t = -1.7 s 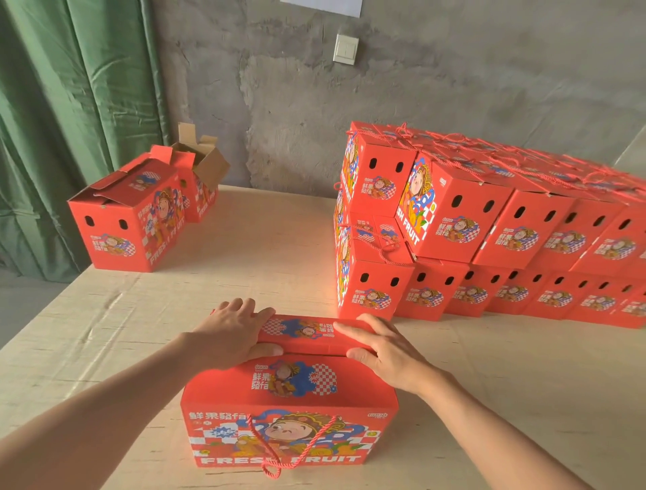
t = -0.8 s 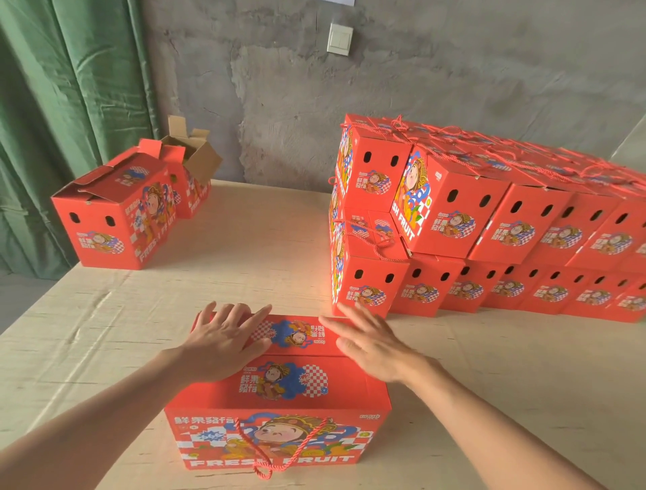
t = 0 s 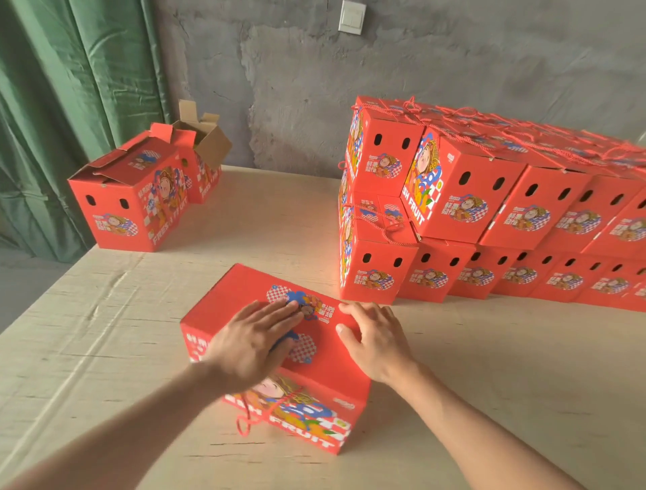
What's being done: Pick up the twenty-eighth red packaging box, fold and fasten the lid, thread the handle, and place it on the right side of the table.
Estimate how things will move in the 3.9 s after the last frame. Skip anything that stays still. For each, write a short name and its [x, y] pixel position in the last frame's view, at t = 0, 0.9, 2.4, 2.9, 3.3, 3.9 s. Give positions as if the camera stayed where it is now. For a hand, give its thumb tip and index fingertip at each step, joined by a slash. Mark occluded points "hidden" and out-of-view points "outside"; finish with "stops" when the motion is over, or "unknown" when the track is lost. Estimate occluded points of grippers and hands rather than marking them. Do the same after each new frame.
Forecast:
red fruit gift box with rope handles: [283, 356] [306, 366] [306, 374] [300, 369] [297, 329] [287, 329]
left hand: [293, 336]/[304, 304] [255, 336]/[248, 382] [283, 295]/[289, 262] [281, 291]/[298, 313] [279, 253]/[273, 258] [271, 321]/[254, 299]
right hand: [339, 321]/[339, 302] [338, 328]/[339, 358] [287, 266]/[288, 271] [293, 230]/[294, 237] [286, 120]/[286, 125] [287, 234]/[280, 233]

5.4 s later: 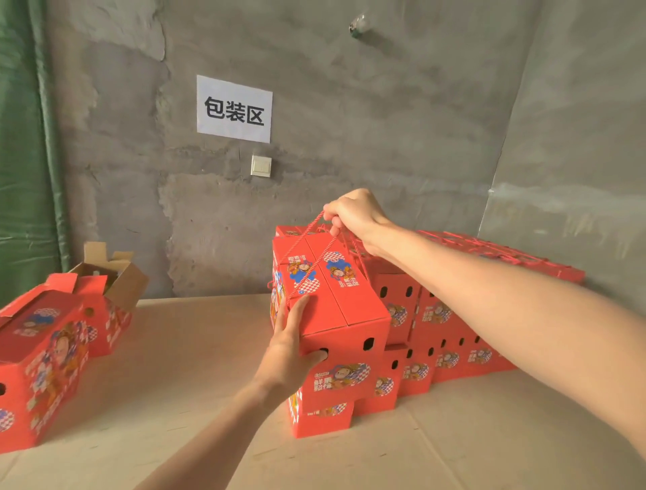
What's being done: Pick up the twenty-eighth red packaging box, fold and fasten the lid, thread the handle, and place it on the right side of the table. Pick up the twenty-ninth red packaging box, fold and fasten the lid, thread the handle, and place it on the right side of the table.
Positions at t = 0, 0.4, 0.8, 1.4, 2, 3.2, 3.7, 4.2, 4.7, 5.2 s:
red fruit gift box with rope handles: [328, 318] [329, 320] [317, 319] [314, 323] [314, 317] [304, 311] [306, 308] [321, 278] stops
red fruit gift box with rope handles: [35, 366] [35, 366] [35, 366] [35, 366] [35, 366] [35, 366] [35, 366] [35, 366] [35, 366] [45, 386]
left hand: [320, 353]/[311, 293] [341, 349]/[320, 299] [328, 347]/[316, 297] [312, 372]/[310, 345] [330, 336]/[308, 334] [340, 369]/[293, 341] [311, 327]/[314, 324] [202, 413]/[204, 399] outside outside
right hand: [328, 216]/[328, 222] [353, 300]/[357, 263] [350, 313]/[338, 274] [352, 312]/[343, 268] [351, 301]/[345, 265] [340, 286]/[345, 265] [341, 273]/[345, 264] [256, 304]/[252, 290] [5, 431]/outside [5, 413]/[1, 406]

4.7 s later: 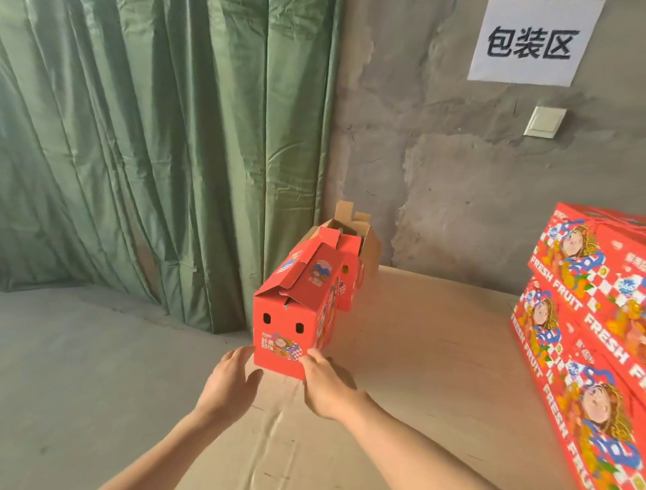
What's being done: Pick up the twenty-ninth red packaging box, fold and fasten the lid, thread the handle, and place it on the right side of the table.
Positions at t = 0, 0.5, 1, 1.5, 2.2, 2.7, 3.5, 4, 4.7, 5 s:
red fruit gift box with rope handles: [296, 308] [300, 317] [352, 389] [380, 421] [356, 380] [332, 372] [398, 440] [386, 444] [382, 458] [388, 464]
red fruit gift box with rope handles: [348, 261] [348, 261] [348, 261] [348, 261] [348, 261] [338, 269] [375, 323] [378, 324] [369, 339] [369, 339]
left hand: [257, 367]/[253, 343] [275, 295]/[267, 278] [301, 303]/[292, 285] [334, 350]/[321, 331] [380, 367]/[362, 377] [369, 355]/[360, 373] [398, 350]/[382, 317] [415, 346]/[395, 354] [368, 340]/[351, 328] [333, 355]/[338, 368]
right hand: [313, 379]/[305, 358] [304, 353]/[300, 344] [435, 400]/[422, 396] [383, 356]/[381, 339] [343, 291]/[344, 279] [342, 292]/[341, 283] [440, 369]/[435, 376] [419, 384]/[421, 376] [491, 413]/[485, 433] [495, 448]/[488, 445]

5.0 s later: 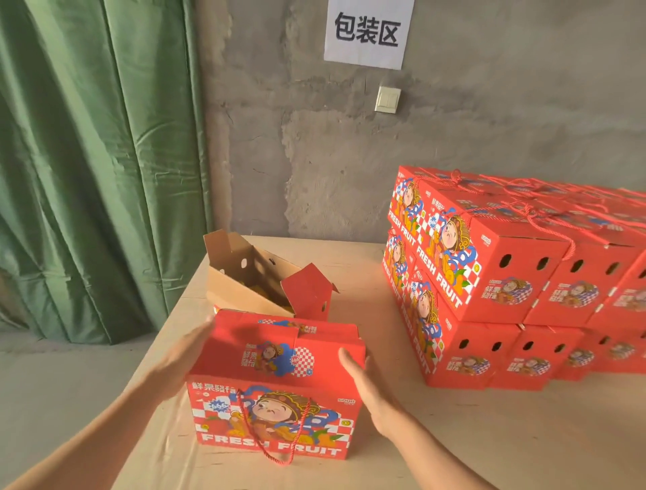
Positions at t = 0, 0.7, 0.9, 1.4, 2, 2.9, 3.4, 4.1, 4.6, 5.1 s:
red fruit gift box with rope handles: [278, 384] outside outside outside outside outside outside outside outside outside
left hand: [216, 313]/[227, 324] [360, 449]/[334, 436] [408, 475]/[362, 449] outside/[434, 446] [469, 482]/[449, 488] [364, 393]/[365, 382] [396, 475]/[395, 429] outside outside [399, 480]/[363, 439]
right hand: [340, 343]/[341, 345] [511, 439]/[509, 414] [578, 479]/[572, 448] outside/[515, 456] outside/[564, 484] outside outside/[611, 473] outside [579, 488]/outside [563, 480]/[559, 428]

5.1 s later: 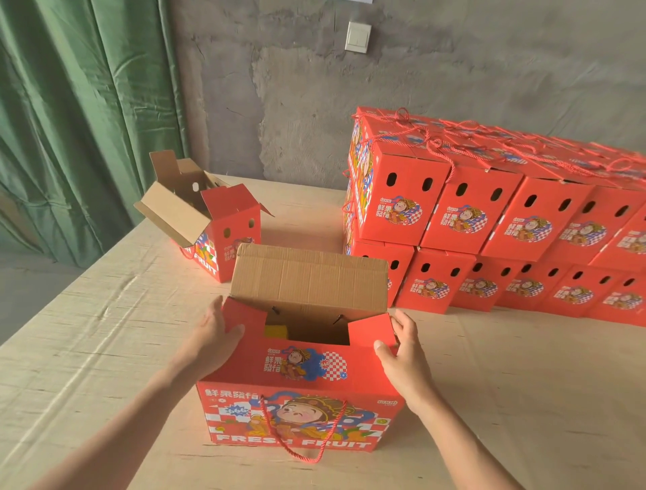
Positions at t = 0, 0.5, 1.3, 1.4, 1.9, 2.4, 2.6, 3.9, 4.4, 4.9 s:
red fruit gift box with rope handles: [301, 372] [303, 380] [300, 378] [300, 379] [300, 379] [300, 377] [300, 377] [321, 367] [334, 385] [330, 378]
left hand: [241, 323]/[226, 298] [239, 322]/[197, 280] [276, 336]/[270, 290] [275, 335]/[270, 289] [299, 335]/[273, 299] [303, 335]/[291, 290] [305, 332]/[291, 291] [295, 325]/[310, 302] [281, 342]/[262, 381] [275, 345]/[284, 337]
right hand: [377, 340]/[391, 308] [366, 339]/[370, 303] [373, 333]/[362, 307] [372, 332]/[362, 308] [371, 334]/[363, 310] [368, 335]/[360, 312] [338, 330]/[326, 303] [355, 365]/[361, 333] [367, 379]/[376, 364] [368, 326]/[355, 331]

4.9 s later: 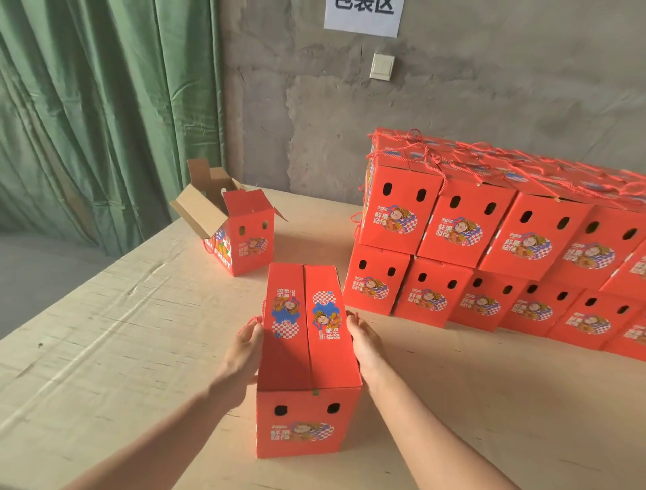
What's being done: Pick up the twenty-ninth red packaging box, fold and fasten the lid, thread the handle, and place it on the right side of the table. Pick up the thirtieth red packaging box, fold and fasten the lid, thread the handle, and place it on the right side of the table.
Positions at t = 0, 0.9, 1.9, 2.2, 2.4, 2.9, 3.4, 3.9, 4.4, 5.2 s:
red fruit gift box with rope handles: [306, 359] [288, 355] [346, 307] [349, 313] [351, 310] [434, 319] [584, 337] [607, 328] [609, 323] hidden
red fruit gift box with rope handles: [230, 222] [230, 222] [230, 222] [230, 222] [230, 222] [230, 222] [230, 222] [230, 222] [230, 222] [242, 234]
left hand: [260, 321]/[271, 317] [269, 287]/[275, 290] [327, 303]/[337, 281] [327, 298]/[320, 266] [326, 295]/[312, 262] [405, 312]/[382, 279] [535, 317]/[513, 291] [558, 320]/[558, 301] [468, 294]/[469, 288] [185, 224]/[190, 218]
right hand: [346, 316]/[336, 321] [307, 235]/[306, 244] [382, 230]/[388, 235] [371, 267]/[391, 245] [349, 303]/[353, 288] [433, 317]/[425, 310] [542, 320]/[537, 304] [580, 313]/[567, 301] [499, 284]/[496, 276] [238, 244]/[239, 240]

